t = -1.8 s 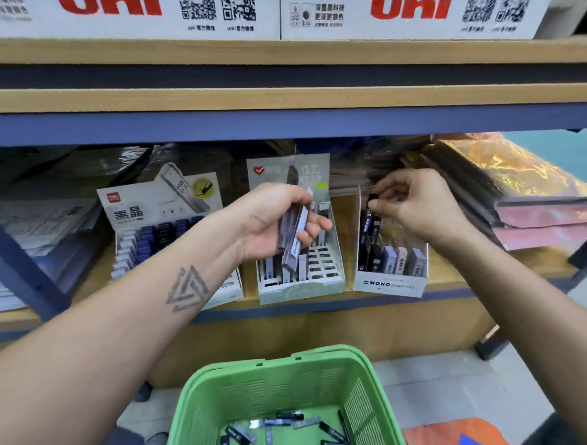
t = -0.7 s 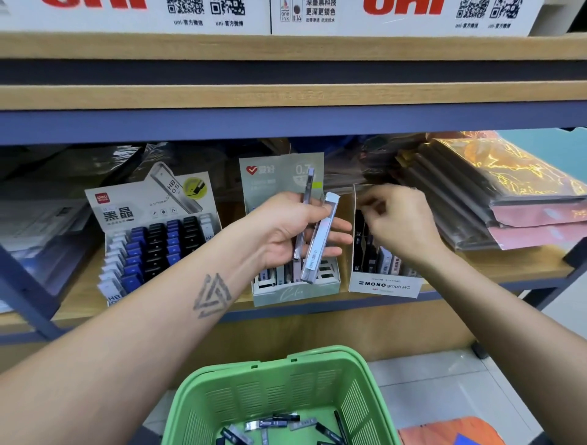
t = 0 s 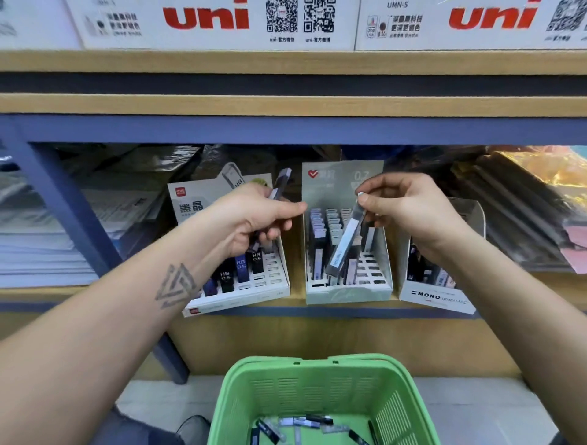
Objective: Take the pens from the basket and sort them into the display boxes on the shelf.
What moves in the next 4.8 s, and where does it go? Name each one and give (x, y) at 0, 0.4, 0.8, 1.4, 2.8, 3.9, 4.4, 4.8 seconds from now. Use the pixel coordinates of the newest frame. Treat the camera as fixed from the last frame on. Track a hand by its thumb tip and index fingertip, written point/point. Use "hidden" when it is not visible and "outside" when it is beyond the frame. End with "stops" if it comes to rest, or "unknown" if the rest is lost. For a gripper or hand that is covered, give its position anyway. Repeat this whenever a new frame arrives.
light blue lead case: (346, 239) (345, 232) (372, 230) (375, 224) (371, 234) hidden (368, 236) (368, 236)
purple lead case: (272, 202) (278, 217) (306, 219) (319, 213) (337, 217) (274, 240) (332, 237) (385, 229)
left hand: (304, 203)/(291, 212) (286, 203)/(293, 211) (317, 211)/(311, 208) (332, 203)/(326, 201) (348, 211)/(341, 207) (225, 237)/(234, 231) (288, 234)/(298, 221) (322, 228)/(338, 222)
right hand: (361, 202)/(359, 197) (358, 192)/(355, 188) (377, 199)/(375, 192) (387, 198)/(382, 191) (391, 214)/(375, 210) (286, 215)/(286, 208) (339, 196)/(337, 191) (391, 195)/(392, 190)

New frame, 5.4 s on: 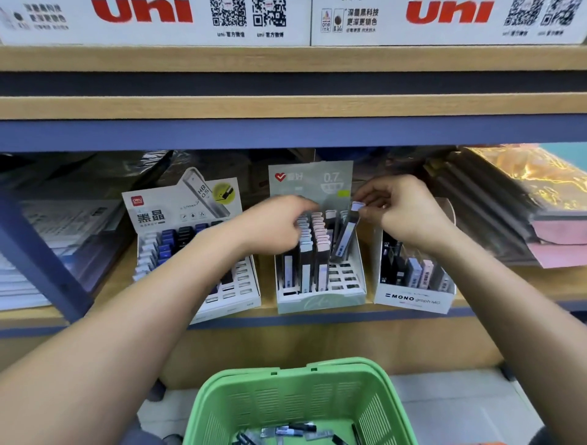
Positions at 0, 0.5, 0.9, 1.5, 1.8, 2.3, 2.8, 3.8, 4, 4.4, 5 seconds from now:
purple lead case: (347, 232) (293, 253) (294, 265) stops
left hand: (291, 222)/(316, 202) (268, 227)/(290, 225) (253, 239)/(291, 241) (249, 232)/(292, 226) (247, 232)/(292, 226) (246, 230)/(291, 222) (240, 363)/(258, 373) outside outside outside outside
right hand: (360, 209)/(353, 200) (307, 222)/(302, 218) (292, 243)/(282, 236) (291, 249)/(285, 242) (294, 248)/(283, 242) (298, 241)/(286, 233) (309, 365)/(295, 378) outside outside outside/(325, 436) outside

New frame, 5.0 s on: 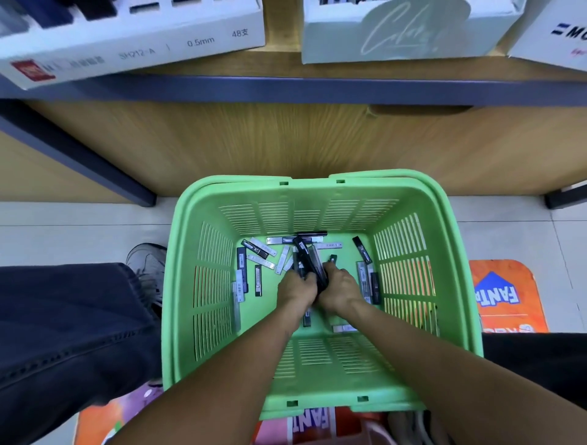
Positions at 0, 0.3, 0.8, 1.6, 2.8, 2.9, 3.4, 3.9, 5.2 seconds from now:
bunch of lead cases: (309, 264) (304, 270) (295, 276) (295, 277) outside outside outside outside outside
small pink lead case: hidden hidden hidden (317, 288) outside outside outside outside outside
small black lead case with blue label: hidden hidden hidden hidden (499, 80) (572, 10) outside outside outside
left hand: (313, 270)/(310, 280) (323, 264)/(310, 278) (307, 276)/(295, 278) (315, 276)/(297, 265) outside outside outside outside outside
right hand: (318, 294)/(321, 267) (319, 305)/(307, 290) (311, 300)/(301, 286) (323, 279)/(321, 274) outside outside unknown

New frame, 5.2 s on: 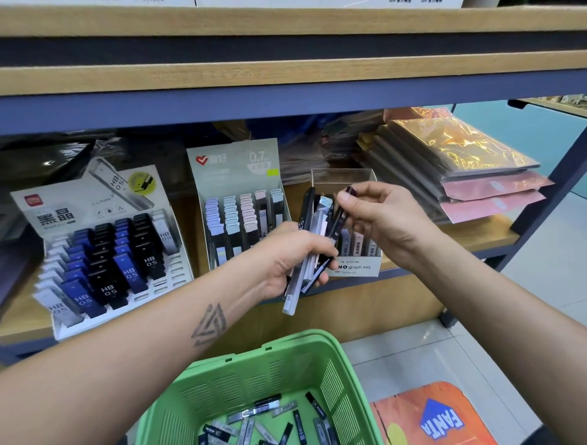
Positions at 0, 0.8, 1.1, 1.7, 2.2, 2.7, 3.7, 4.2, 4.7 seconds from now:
bunch of lead cases: (308, 248) (285, 226) (285, 225) (283, 227) (209, 224) (43, 255) (42, 275) (49, 267) (79, 238)
black HB lead case: (338, 218) (353, 235) (343, 238) (331, 220) (255, 212) (141, 255) hidden hidden (98, 281)
small black lead case with blue label: (316, 274) (298, 247) (296, 250) (257, 251) (223, 252) (174, 267) (69, 300) (75, 301) (133, 255)
black HB lead case: (306, 211) (276, 182) (279, 183) (275, 187) (199, 181) (20, 211) (14, 233) (13, 225) (48, 195)
left hand: (333, 257)/(326, 247) (311, 223)/(301, 219) (311, 226)/(296, 215) (308, 228)/(293, 219) (230, 227)/(222, 217) (84, 254)/(80, 249) (77, 272)/(82, 264) (79, 263)/(85, 252) (107, 241)/(108, 234)
right hand: (343, 197)/(344, 197) (328, 228)/(320, 217) (325, 238)/(328, 227) (355, 214)/(344, 197) (274, 192)/(263, 177) (151, 230)/(140, 221) (82, 265)/(90, 250) (59, 297)/(83, 280) (136, 269)/(119, 226)

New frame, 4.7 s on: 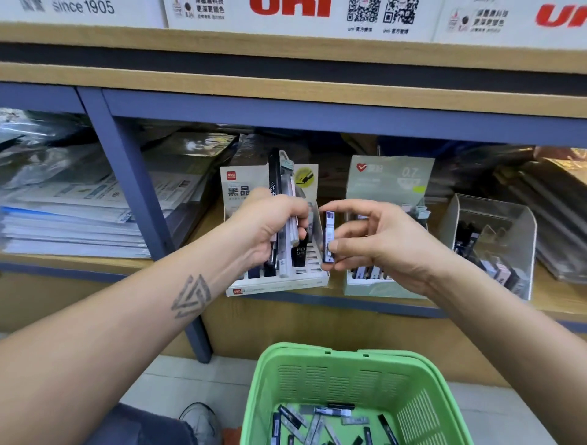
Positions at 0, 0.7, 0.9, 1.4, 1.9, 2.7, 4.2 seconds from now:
bunch of lead cases: (283, 214) (429, 230) (437, 227) (451, 227) (444, 227) (441, 227) (426, 273)
small black lead case with blue label: (329, 238) (496, 243) (498, 249) (506, 225) (495, 208) (464, 214) hidden
black HB lead case: (274, 176) (428, 184) (438, 187) (450, 186) (443, 187) (441, 187) (444, 235)
left hand: (303, 221)/(302, 215) (453, 235)/(450, 230) (461, 238)/(456, 232) (473, 235)/(468, 230) (465, 235)/(460, 230) (460, 236)/(457, 229) (451, 285)/(444, 264)
right hand: (331, 250)/(321, 211) (515, 261)/(520, 249) (521, 265)/(524, 258) (524, 238)/(527, 224) (511, 194)/(505, 181) (477, 201)/(469, 196) (453, 210)/(450, 213)

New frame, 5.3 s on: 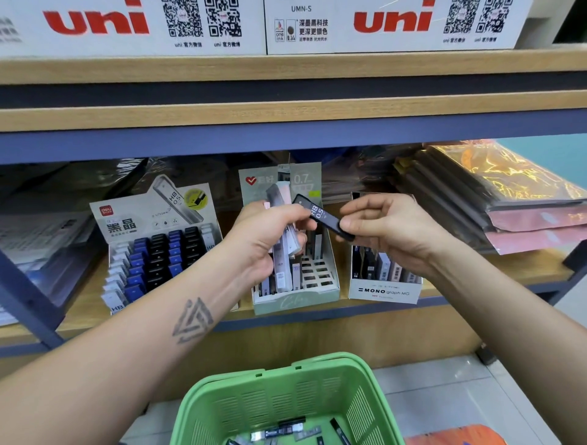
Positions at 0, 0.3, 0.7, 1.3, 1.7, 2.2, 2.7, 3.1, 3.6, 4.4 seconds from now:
bunch of lead cases: (283, 234) (302, 237) (300, 232) (197, 226) (135, 244) (127, 246) (160, 245) (180, 248) (179, 254) (112, 242)
black HB lead case: (324, 217) (339, 241) (364, 232) (242, 245) (193, 279) (186, 281) hidden hidden hidden (184, 285)
translucent white HB lead case: hidden hidden hidden hidden hidden hidden (158, 249) (180, 245) (192, 232) (190, 235)
left hand: (310, 216)/(308, 216) (331, 227)/(326, 226) (330, 217)/(322, 213) (228, 208)/(214, 204) (169, 227)/(154, 224) (162, 229)/(144, 229) (182, 222)/(172, 218) (205, 212)/(195, 222) (204, 203)/(201, 227) (155, 221)/(139, 222)
right hand: (343, 229)/(341, 214) (339, 242)/(328, 198) (377, 212)/(372, 200) (264, 229)/(261, 221) (205, 259)/(200, 251) (202, 265)/(190, 265) (150, 260)/(173, 257) (179, 257)/(199, 251) (223, 244)/(206, 236) (216, 224)/(214, 212)

